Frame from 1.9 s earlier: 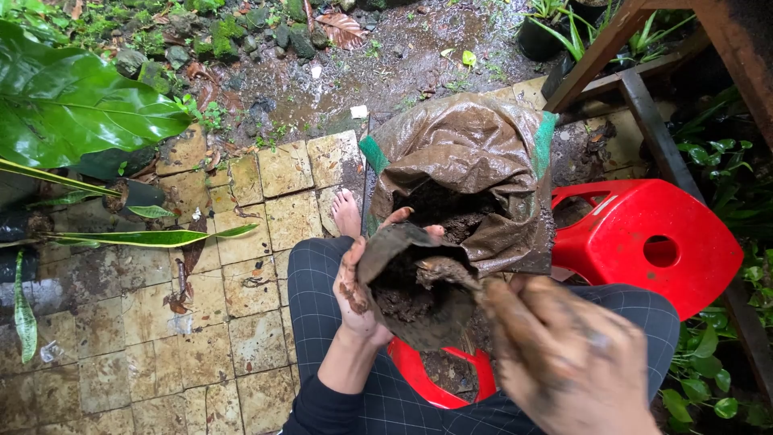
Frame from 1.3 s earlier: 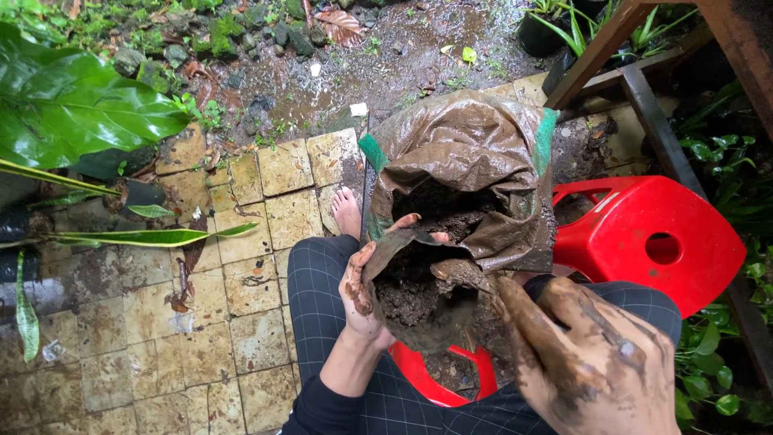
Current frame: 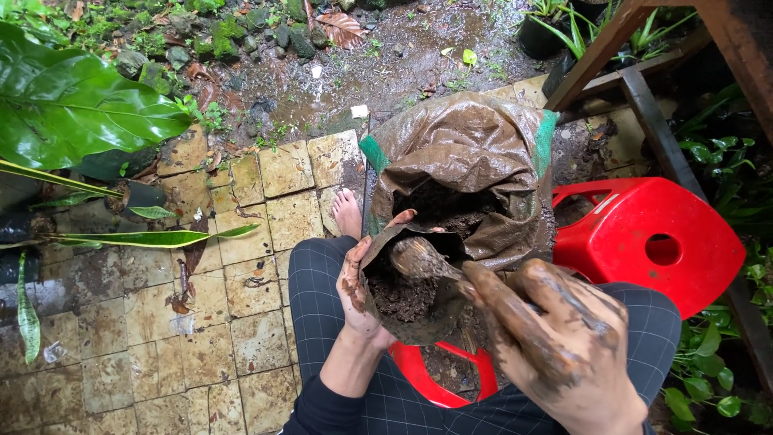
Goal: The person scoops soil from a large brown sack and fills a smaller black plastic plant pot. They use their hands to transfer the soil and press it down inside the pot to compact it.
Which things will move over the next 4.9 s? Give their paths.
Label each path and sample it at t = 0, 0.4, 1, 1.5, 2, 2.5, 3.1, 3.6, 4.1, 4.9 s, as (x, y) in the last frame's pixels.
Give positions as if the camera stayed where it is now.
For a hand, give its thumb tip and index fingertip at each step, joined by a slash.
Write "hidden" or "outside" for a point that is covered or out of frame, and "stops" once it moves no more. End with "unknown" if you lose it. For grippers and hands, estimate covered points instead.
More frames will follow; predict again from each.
small muddy black plastic plant pot: (413, 286) (419, 289) (428, 299) (425, 301) (426, 297) (422, 297) (413, 295) (408, 293) stops
muddy metal spoon: (432, 265) (458, 275) (465, 288) (441, 281) (436, 288) (440, 290) (431, 284) (417, 283) (430, 284) (427, 276)
left hand: (370, 241)/(416, 209) (372, 243)/(417, 215) (385, 256)/(427, 226) (386, 256)/(429, 226) (381, 248)/(423, 226) (372, 254)/(415, 222) (369, 249)/(413, 221) (363, 250)/(405, 219) (355, 245)/(399, 216) (360, 242)/(398, 215)
right hand: (488, 303)/(469, 268) (501, 303)/(490, 272) (503, 317)/(481, 288) (467, 300)/(449, 274) (481, 340)/(459, 292) (481, 324)/(462, 288) (487, 328)/(447, 284) (470, 314)/(434, 282) (476, 316)/(465, 278) (498, 328)/(470, 281)

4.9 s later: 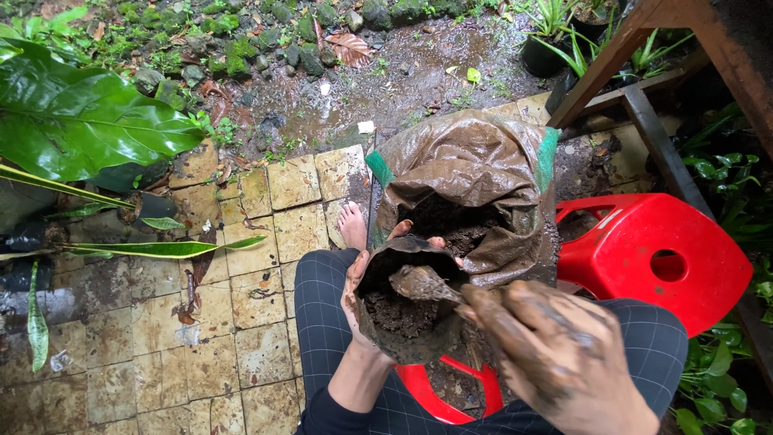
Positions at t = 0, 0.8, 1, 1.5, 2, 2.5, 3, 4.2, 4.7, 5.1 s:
small muddy black plastic plant pot: (411, 300) (416, 301) (424, 308) (415, 301) (334, 282) (357, 299) (359, 300) (347, 293) (340, 292) (416, 261)
muddy metal spoon: (432, 288) (443, 286) (458, 303) (457, 280) (464, 231) (445, 246) (426, 251) (428, 236) (475, 217) (460, 249)
left hand: (367, 254)/(405, 227) (365, 256)/(405, 228) (376, 262)/(416, 230) (355, 299)/(369, 269) (299, 260)/(327, 233) (330, 269)/(354, 253) (336, 264)/(353, 257) (315, 269)/(347, 248) (301, 267)/(341, 247) (361, 238)/(368, 206)
right hand: (502, 341)/(475, 293) (505, 330)/(496, 307) (499, 350)/(486, 299) (506, 316)/(508, 284) (480, 234)/(483, 247) (443, 249)/(449, 252) (430, 252)/(433, 257) (440, 242)/(439, 256) (515, 262)/(508, 210) (495, 274)/(494, 257)

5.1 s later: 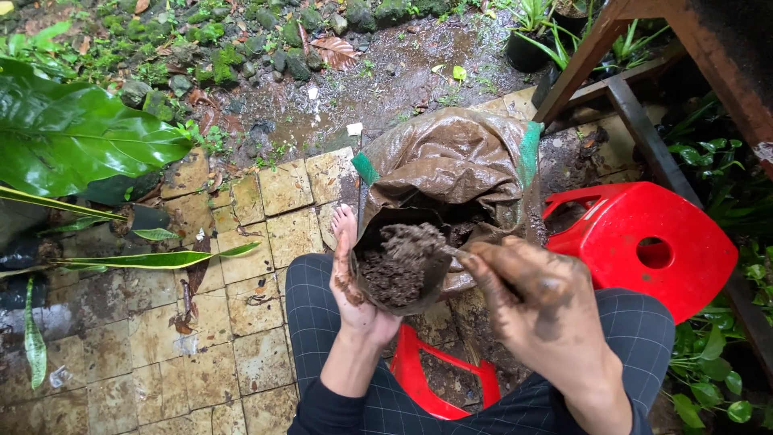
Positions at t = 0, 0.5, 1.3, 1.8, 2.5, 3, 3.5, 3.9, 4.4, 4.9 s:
small muddy black plastic plant pot: (399, 260) (407, 264) (411, 331) (401, 411) outside outside outside outside outside outside
muddy metal spoon: (432, 245) (430, 242) (437, 312) (420, 422) outside outside outside outside outside outside
left hand: (341, 239)/(349, 207) (350, 242)/(350, 213) (355, 291)/(402, 262) (338, 346)/(388, 320) (350, 387)/(404, 357) (366, 397)/(409, 374) (379, 392)/(424, 370) (385, 386)/(432, 372) (385, 401)/(429, 370) (375, 392)/(418, 360)
right hand: (467, 268)/(465, 251) (494, 292)/(470, 266) (510, 344)/(501, 327) outside outside outside outside outside outside outside

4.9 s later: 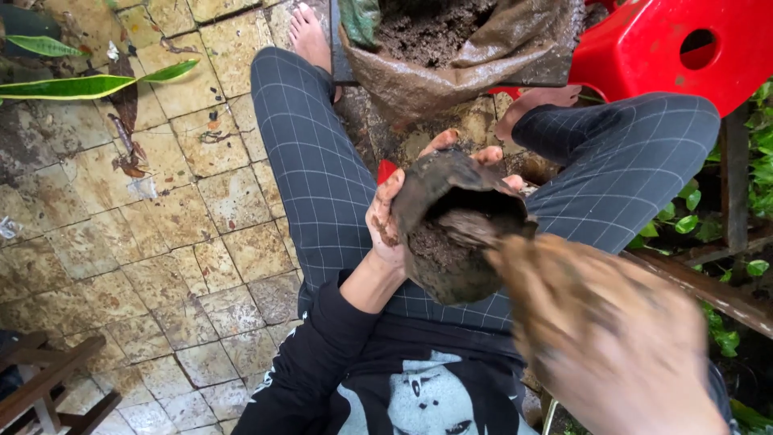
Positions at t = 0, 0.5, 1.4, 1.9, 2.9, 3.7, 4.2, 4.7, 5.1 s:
small muddy black plastic plant pot: (460, 226) (452, 221) (445, 216) (429, 203) (421, 198) (421, 200) (421, 190) (384, 172) (394, 167)
muddy metal spoon: (477, 233) (479, 226) (449, 227) (428, 210) (414, 229) (460, 192) (454, 170) (556, 28) outside
left hand: (400, 178)/(455, 138) (396, 181)/(444, 134) (387, 186)/(429, 135) (378, 173)/(413, 128) (368, 161)/(406, 126) (368, 173)/(403, 128) (366, 161)/(399, 123) (320, 142)/(359, 107) (327, 142)/(360, 96)
right hand: (510, 281)/(508, 241) (533, 258)/(535, 262) (471, 271)/(473, 239) (453, 235)/(461, 221) (447, 270)/(445, 256) (474, 213)/(492, 227) (488, 197)/(492, 194) (590, 40)/(589, 76) outside/(521, 10)

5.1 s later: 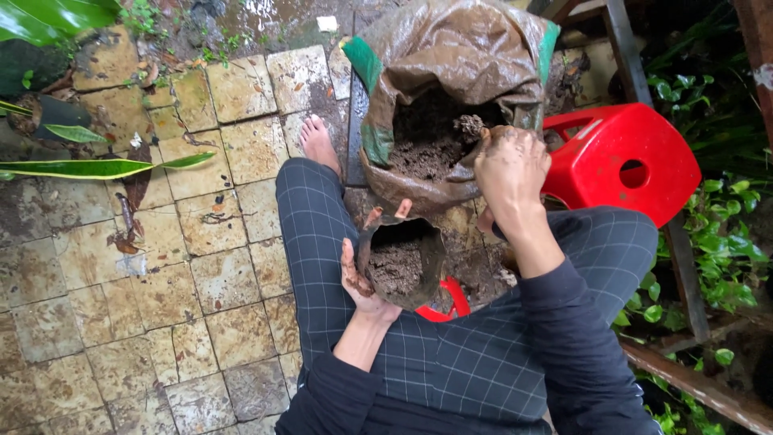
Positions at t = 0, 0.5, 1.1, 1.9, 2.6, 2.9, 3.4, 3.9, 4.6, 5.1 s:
small muddy black plastic plant pot: (401, 262) (393, 256) (393, 259) (395, 262) (394, 261) (394, 257) (410, 225) (423, 236) stops
muddy metal spoon: (475, 129) (459, 126) (437, 135) (430, 139) (434, 141) (472, 139) (490, 215) (438, 229) (429, 232) (439, 233)
left hand: (345, 240)/(375, 205) (339, 233)/(368, 201) (339, 237)/(367, 204) (343, 236)/(370, 205) (341, 238)/(368, 206) (341, 239)/(372, 205) (352, 214)/(384, 177) (363, 212)/(402, 182) (362, 214)/(400, 188) (360, 213)/(398, 187)
right hand: (491, 133)/(495, 146) (471, 122)/(475, 130) (447, 141)/(451, 145) (437, 139)/(441, 147) (443, 143)/(443, 151) (493, 142)/(491, 152) (543, 233)/(522, 210) (464, 254)/(464, 234) (472, 261)/(466, 252) (473, 270)/(480, 259)

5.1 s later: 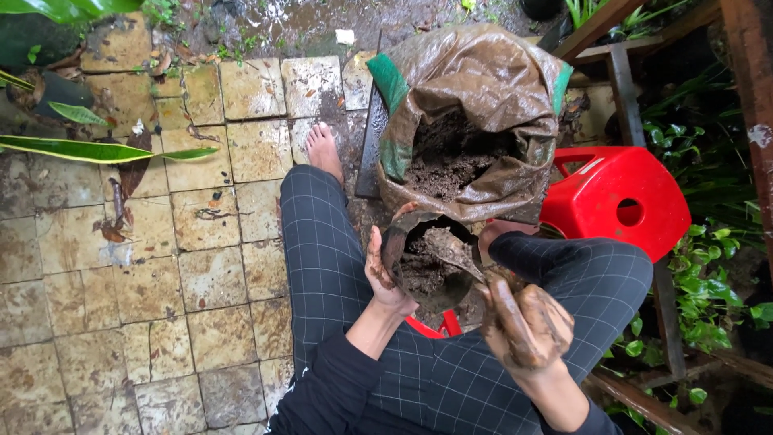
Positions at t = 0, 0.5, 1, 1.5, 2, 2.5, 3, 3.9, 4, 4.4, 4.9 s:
small muddy black plastic plant pot: (430, 260) (429, 261) (430, 265) (428, 264) (429, 269) (429, 267) (437, 275) stops
muddy metal spoon: (457, 256) (463, 258) (452, 268) (474, 270) (462, 265) (483, 275) (452, 280) (455, 297) (442, 303) (455, 306) (451, 286)
left hand: (375, 229)/(414, 207) (375, 232)/(413, 208) (375, 233)/(415, 210) (377, 231)/(415, 209) (377, 232)/(416, 210) (377, 233)/(417, 209) (384, 233)/(426, 217) (386, 233)/(430, 218) stops
right hand: (487, 295)/(497, 285) (496, 288)/(491, 287) (484, 302)/(492, 293) (502, 314)/(513, 301) (491, 302)/(498, 295) (509, 307)/(516, 305) (483, 312)/(485, 310) (481, 327)/(481, 326) (478, 338)/(467, 327) (486, 345)/(469, 321) (472, 310)/(479, 320)

